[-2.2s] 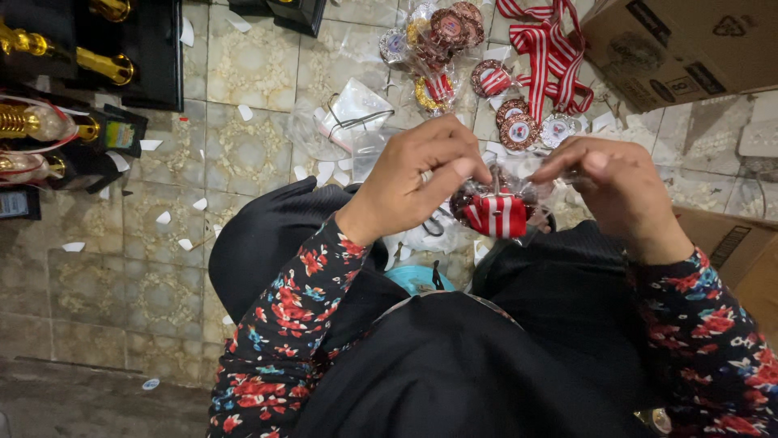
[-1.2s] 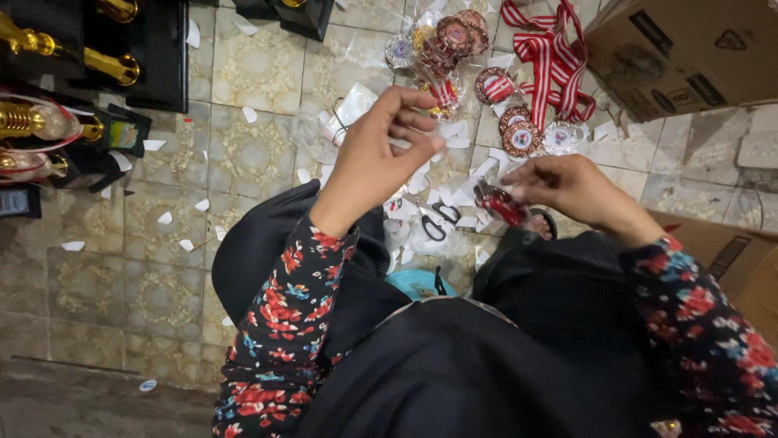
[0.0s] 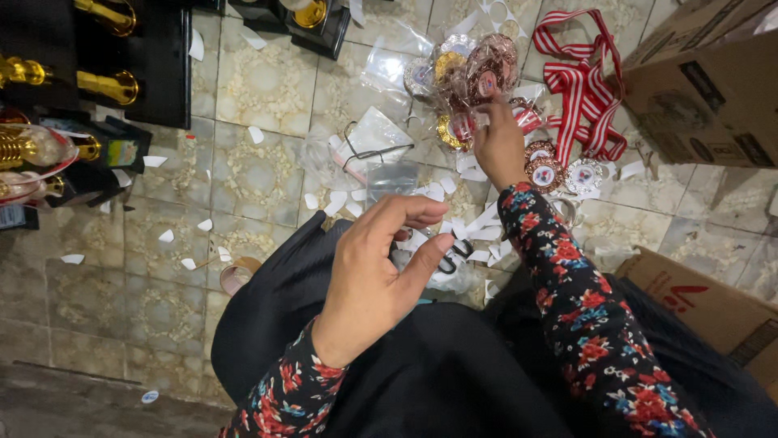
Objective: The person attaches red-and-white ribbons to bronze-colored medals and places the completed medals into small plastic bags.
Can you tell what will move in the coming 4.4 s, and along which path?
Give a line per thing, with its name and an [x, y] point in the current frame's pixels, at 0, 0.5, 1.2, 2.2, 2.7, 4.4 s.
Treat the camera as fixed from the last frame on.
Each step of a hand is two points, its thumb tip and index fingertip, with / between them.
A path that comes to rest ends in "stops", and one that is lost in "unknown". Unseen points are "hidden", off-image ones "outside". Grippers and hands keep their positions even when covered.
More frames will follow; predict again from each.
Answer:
bronze medal with red-and-white ribbon: [543, 174] [543, 174] [541, 176] [611, 151] [516, 271] [304, 110]
left hand: [447, 238]/[443, 217] [494, 250]/[486, 230] [514, 238]/[509, 219] [569, 282]/[532, 190] [533, 258]/[529, 243] [345, 166]/[342, 155]
right hand: [481, 129]/[484, 103] [512, 216]/[530, 208] [535, 191]/[560, 159] [640, 171]/[654, 163] [542, 288]/[501, 225] outside

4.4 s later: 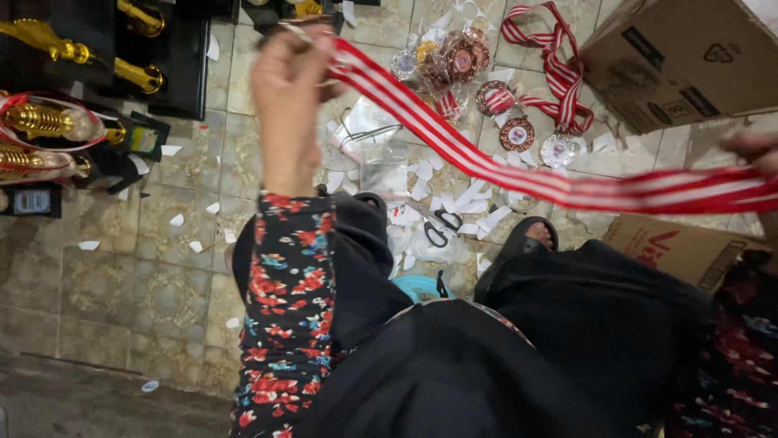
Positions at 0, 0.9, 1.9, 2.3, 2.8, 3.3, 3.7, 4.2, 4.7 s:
bronze medal with red-and-white ribbon: [298, 30] [474, 106] [385, 50] [457, 78] [344, 50] [342, 52] [348, 52] [431, 55] [418, 54]
left hand: [327, 44]/[325, 35] [511, 143]/[504, 113] [434, 73]/[427, 49] [499, 118]/[497, 92] [390, 59]/[379, 43] [379, 58]/[369, 41] [396, 60]/[387, 41] [478, 97]/[473, 65] [465, 83]/[458, 55]
right hand: [755, 158]/[730, 142] [516, 133]/[531, 119] [523, 147]/[552, 97] [484, 166]/[488, 136] [507, 194]/[502, 195] [532, 153]/[524, 161] [518, 156]/[502, 180] [457, 160]/[515, 73] [481, 135]/[496, 97]

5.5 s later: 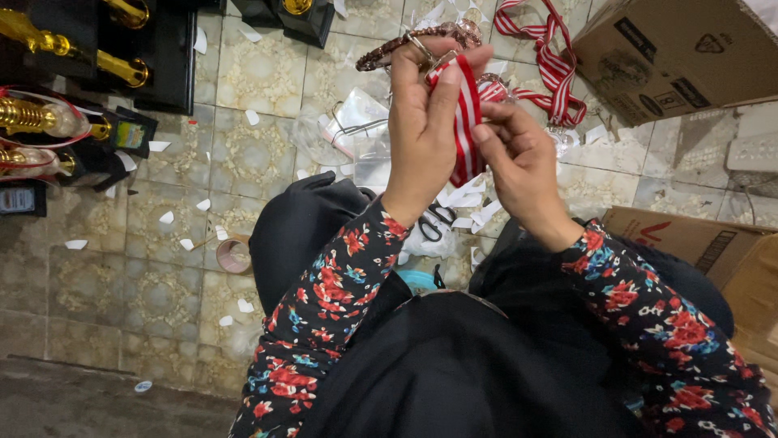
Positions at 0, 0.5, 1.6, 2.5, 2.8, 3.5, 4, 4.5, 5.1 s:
bronze medal with red-and-white ribbon: [411, 46] [391, 61] [351, 66] [476, 97] [471, 99] [472, 109] [465, 93] [455, 88] [461, 91]
left hand: [450, 73]/[452, 56] [431, 68]/[433, 53] [381, 63]/[383, 42] [500, 136]/[508, 118] [499, 138]/[508, 122] [492, 133]/[504, 124] [496, 130]/[502, 107] [488, 114]/[498, 97] [495, 123]/[498, 101]
right hand: [479, 129]/[475, 111] [464, 150]/[454, 153] [489, 238]/[484, 231] [502, 176]/[501, 159] [505, 152]/[513, 149] [523, 157]/[507, 158] [515, 160]/[502, 144] [507, 171]/[518, 148] [502, 176]/[521, 161]

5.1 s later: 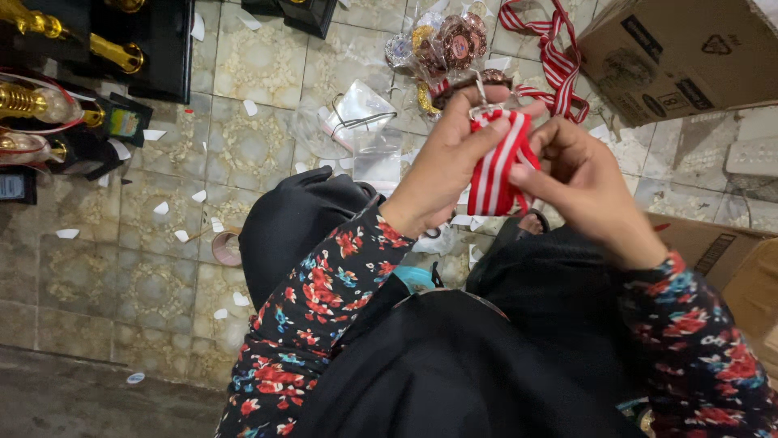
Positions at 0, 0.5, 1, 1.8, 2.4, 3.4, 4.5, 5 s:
bronze medal with red-and-white ribbon: [472, 88] [469, 85] [468, 98] [451, 93] [479, 96] [521, 152] [500, 112] [508, 118]
left hand: [506, 122]/[509, 98] [488, 109]/[497, 93] [501, 120]/[496, 99] [479, 109]/[481, 99] [516, 144]/[516, 111] [489, 132]/[492, 115] [476, 136]/[487, 71] [513, 135]/[515, 85]
right hand: [510, 175]/[530, 161] [510, 166]/[514, 170] [494, 171]/[507, 165] [488, 188]/[466, 184] [511, 154]/[530, 148] [500, 222]/[486, 210] [519, 174]/[510, 156] [524, 140]/[541, 120]

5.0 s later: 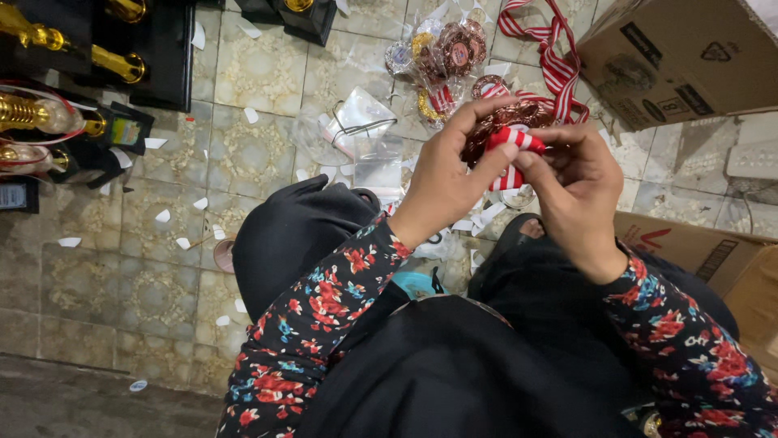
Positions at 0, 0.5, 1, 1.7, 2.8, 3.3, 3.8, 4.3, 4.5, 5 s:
bronze medal with red-and-white ribbon: [508, 131] [503, 140] [503, 139] [508, 155] [577, 126] [576, 128] [572, 120] [567, 127] [565, 125] [562, 120]
small clear plastic bag: [378, 167] [378, 167] [378, 167] [378, 167] [378, 167] [378, 167] [378, 167] [380, 163] [381, 162] [369, 142]
left hand: [513, 150]/[515, 99] [526, 162]/[508, 115] [510, 147]/[488, 110] [507, 167]/[504, 132] [379, 105]/[360, 93] [370, 145]/[371, 121] [368, 141]/[377, 135] [367, 146]/[369, 148] [365, 144]/[369, 136] [337, 133]/[343, 127]
right hand: [524, 152]/[541, 132] [525, 145]/[543, 132] [504, 166]/[528, 98] [505, 177]/[511, 138] [592, 126]/[597, 97] [590, 131]/[600, 121] [580, 124]/[589, 111] [575, 131]/[587, 119] [574, 130]/[585, 116] [569, 124]/[582, 114]

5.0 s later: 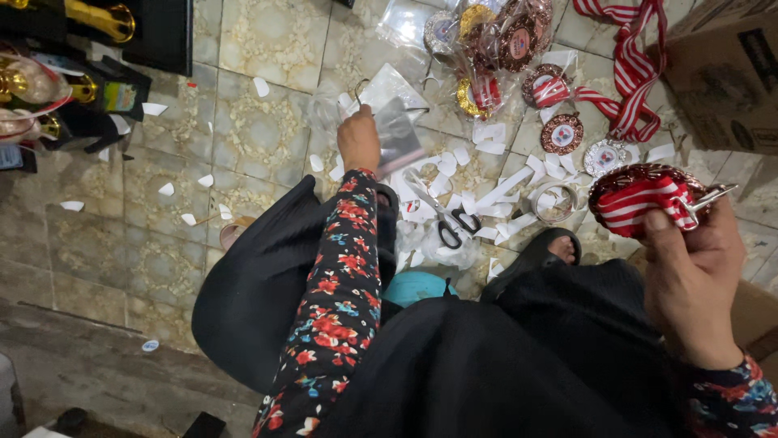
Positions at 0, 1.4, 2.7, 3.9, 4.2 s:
bronze medal with red-and-white ribbon: [646, 202] [629, 316] [613, 346] [665, 271] [652, 270]
small clear plastic bag: [395, 136] [570, 178] [524, 281] [571, 213] [576, 229]
left hand: [359, 125]/[367, 118] [467, 210]/[473, 217] [534, 381]/[580, 115] [558, 242]/[540, 239] [565, 273]/[556, 258]
right hand: [655, 211]/[674, 201] [664, 333]/[671, 276] [604, 362]/[609, 327] [684, 287]/[688, 249] [657, 282]/[709, 214]

